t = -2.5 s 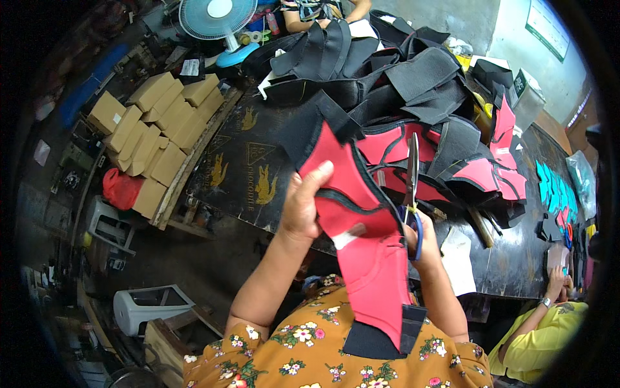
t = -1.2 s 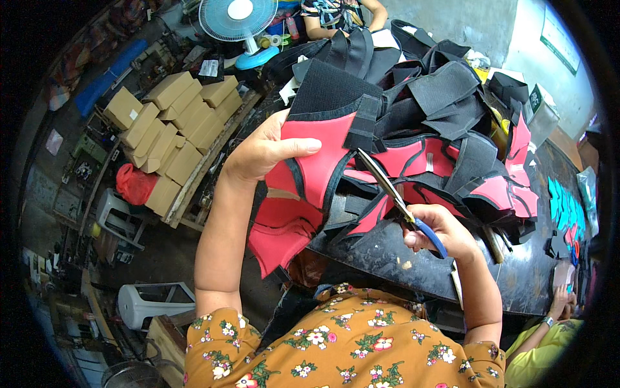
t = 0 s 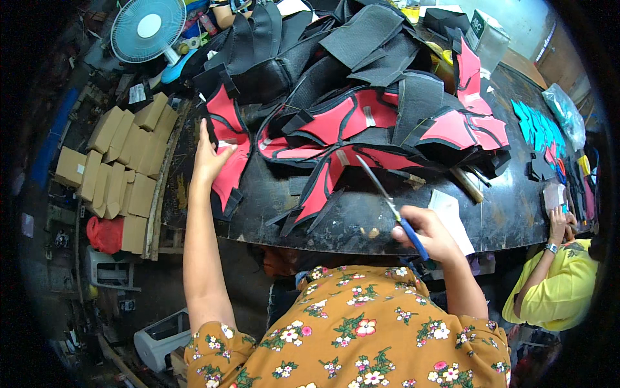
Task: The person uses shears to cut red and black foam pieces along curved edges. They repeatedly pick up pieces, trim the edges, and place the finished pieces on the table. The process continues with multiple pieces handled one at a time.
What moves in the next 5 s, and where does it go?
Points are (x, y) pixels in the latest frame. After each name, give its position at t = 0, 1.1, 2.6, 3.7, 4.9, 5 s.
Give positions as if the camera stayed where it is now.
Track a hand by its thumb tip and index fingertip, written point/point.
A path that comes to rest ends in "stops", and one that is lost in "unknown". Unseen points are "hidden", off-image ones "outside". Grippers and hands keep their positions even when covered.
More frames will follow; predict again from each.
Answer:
blue-handled shears: (395, 211) (375, 171) (392, 218) (390, 200) (403, 244) (404, 250)
red and black foam piece: (339, 163) (330, 177) (301, 136) (292, 112) (310, 141) (304, 147)
left hand: (235, 146)/(202, 119) (308, 141)/(314, 126) (288, 198)/(300, 163) (306, 181)/(303, 143) (345, 197)/(338, 175) (343, 195)/(335, 174)
right hand: (388, 234)/(405, 233) (347, 227)/(364, 180) (402, 246)/(413, 229) (385, 235)/(387, 226) (377, 241)/(367, 227) (375, 245)/(366, 233)

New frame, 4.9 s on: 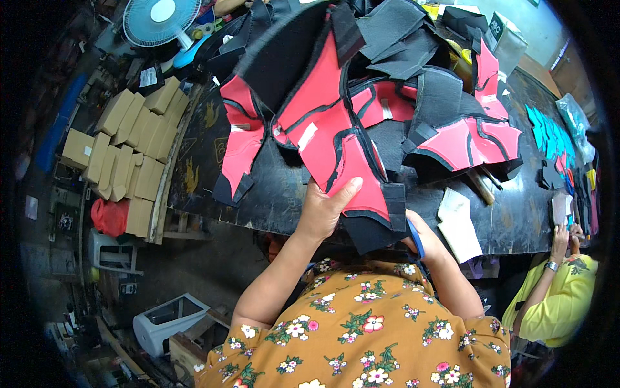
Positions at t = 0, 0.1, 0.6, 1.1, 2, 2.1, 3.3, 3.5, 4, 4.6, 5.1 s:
blue-handled shears: (414, 236) (415, 242) (415, 229) (415, 236) (416, 251) (416, 253) (388, 165) (408, 214) (401, 202) (403, 199) (394, 216)
red and black foam piece: (325, 126) (318, 132) (309, 124) (322, 127) (327, 135) (327, 136) (338, 167) (342, 169) (343, 177) (358, 202) (365, 240)
left hand: (359, 184)/(353, 161) (357, 182)/(351, 160) (350, 177)/(342, 156) (359, 185)/(353, 168) (365, 191)/(360, 172) (367, 193)/(363, 174) (318, 146)/(323, 140) (326, 154)/(329, 149) (324, 157)/(328, 146) (346, 183)/(352, 170) (336, 199)/(337, 180)
right hand: (388, 231)/(379, 216) (386, 236)/(378, 222) (390, 236)/(379, 215) (384, 227)/(375, 204) (383, 225)/(378, 208) (385, 226)/(380, 210) (394, 225)/(382, 207) (387, 225)/(386, 211) (392, 224)/(399, 224) (395, 219)/(389, 213) (389, 240)/(378, 225)

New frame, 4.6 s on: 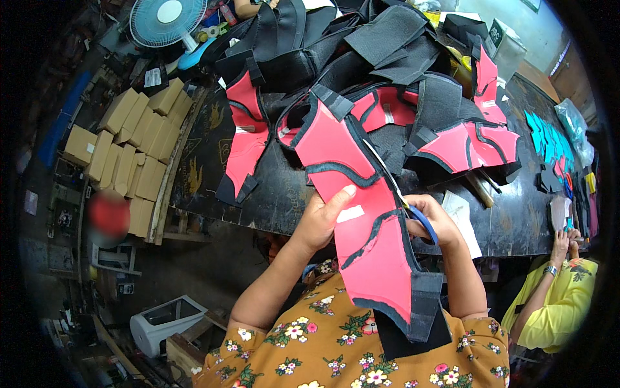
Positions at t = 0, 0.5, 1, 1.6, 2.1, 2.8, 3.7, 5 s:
blue-handled shears: (404, 204) (395, 221) (405, 216) (369, 160) (379, 165) (373, 195) (378, 196) (479, 130)
red and black foam piece: (360, 207) (367, 243) (375, 240) (383, 238) (379, 236) (269, 184) (275, 181) (232, 115)
left hand: (349, 188)/(355, 176) (340, 203)/(340, 185) (343, 185)/(344, 169) (346, 182)/(347, 165) (336, 176)/(338, 158) (277, 150)/(278, 124) (283, 156)/(287, 128) (248, 139)/(222, 114)
right hand: (397, 224)/(391, 218) (391, 244)/(379, 230) (394, 240)/(376, 220) (386, 245)/(374, 222) (381, 230)/(375, 213) (371, 220)/(382, 220) (373, 225)/(391, 221) (478, 141)/(482, 119)

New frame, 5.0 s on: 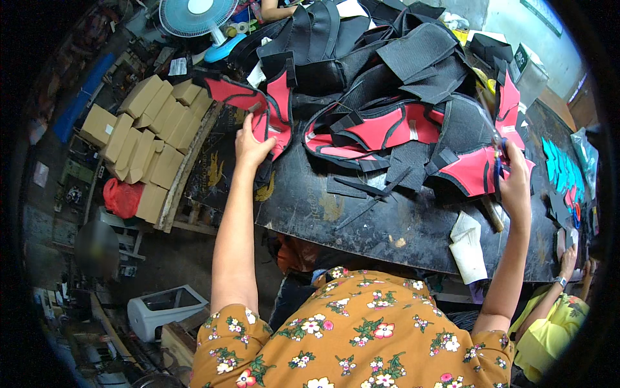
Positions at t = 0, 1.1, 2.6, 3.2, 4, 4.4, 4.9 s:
blue-handled shears: (498, 155) (494, 109) (420, 208) (429, 203) (406, 227) (414, 234) (411, 232)
red and black foam piece: (260, 114) (244, 137) (246, 142) stops
red and black foam piece: (481, 170) (450, 147) (336, 107) (329, 121) (340, 132) (335, 142) (335, 140)
left hand: (272, 140)/(248, 112) (245, 139)/(216, 121) (357, 149)/(351, 136) (344, 156)/(339, 137) (332, 187)/(336, 159) (323, 190)/(331, 162) (323, 190)/(332, 162)
right hand: (496, 166)/(502, 144) (478, 139)/(483, 123) (414, 231)/(434, 221) (433, 224)/(445, 211) (400, 259)/(407, 246) (415, 260)/(430, 243) (411, 257)/(427, 242)

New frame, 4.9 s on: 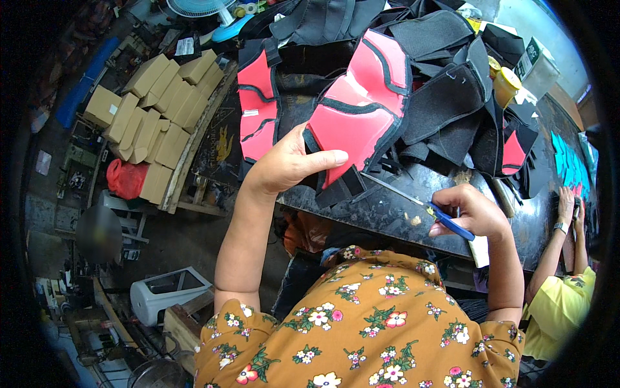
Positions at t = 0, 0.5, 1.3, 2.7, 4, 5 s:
blue-handled shears: (429, 209) (430, 197) (426, 208) (434, 160) (438, 177) (431, 176)
red and black foam piece: (358, 107) (360, 76) (385, 115) (382, 111) (384, 121) (381, 130)
left hand: (345, 157)/(353, 130) (364, 144)/(361, 114) (367, 149)/(392, 143) (406, 126)/(387, 106) (401, 134)/(382, 109) (372, 115)/(375, 116)
right hand: (429, 234)/(444, 219) (427, 228)/(428, 221) (415, 228)/(422, 229) (429, 206)/(419, 193) (427, 199)/(423, 190) (423, 197)/(426, 198)

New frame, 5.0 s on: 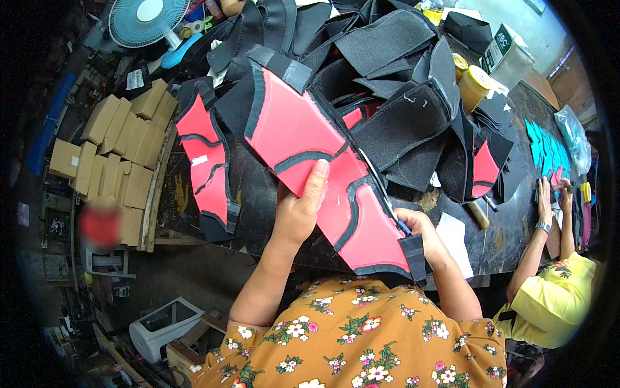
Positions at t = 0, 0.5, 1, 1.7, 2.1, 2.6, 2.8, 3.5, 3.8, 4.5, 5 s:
blue-handled shears: (392, 211) (394, 218) (396, 221) (400, 232) (406, 232) (406, 231) (404, 228) (400, 227) (401, 225) (418, 264) hidden
red and black foam piece: (329, 179) (338, 193) (341, 202) (359, 243) (366, 250) (367, 253) (360, 250) (360, 252) (361, 253) (372, 254) (376, 256)
left hand: (317, 167)/(322, 161) (309, 160)/(327, 153) (312, 169)/(331, 161) (341, 216)/(349, 198) (346, 196)/(347, 180) (349, 202)/(349, 184) (347, 195)/(344, 177) (349, 196)/(345, 176) (349, 198)/(345, 178) (340, 192)/(344, 171) (344, 195)/(348, 177)
right hand: (384, 237)/(389, 234) (384, 240)/(388, 234) (386, 242)/(398, 242) (392, 252)/(396, 249) (390, 248)/(380, 229) (392, 250)/(387, 241) (393, 253)/(390, 239) (395, 253)/(400, 245) (395, 250)/(398, 243) (387, 255)/(378, 238) (384, 256)/(377, 236)

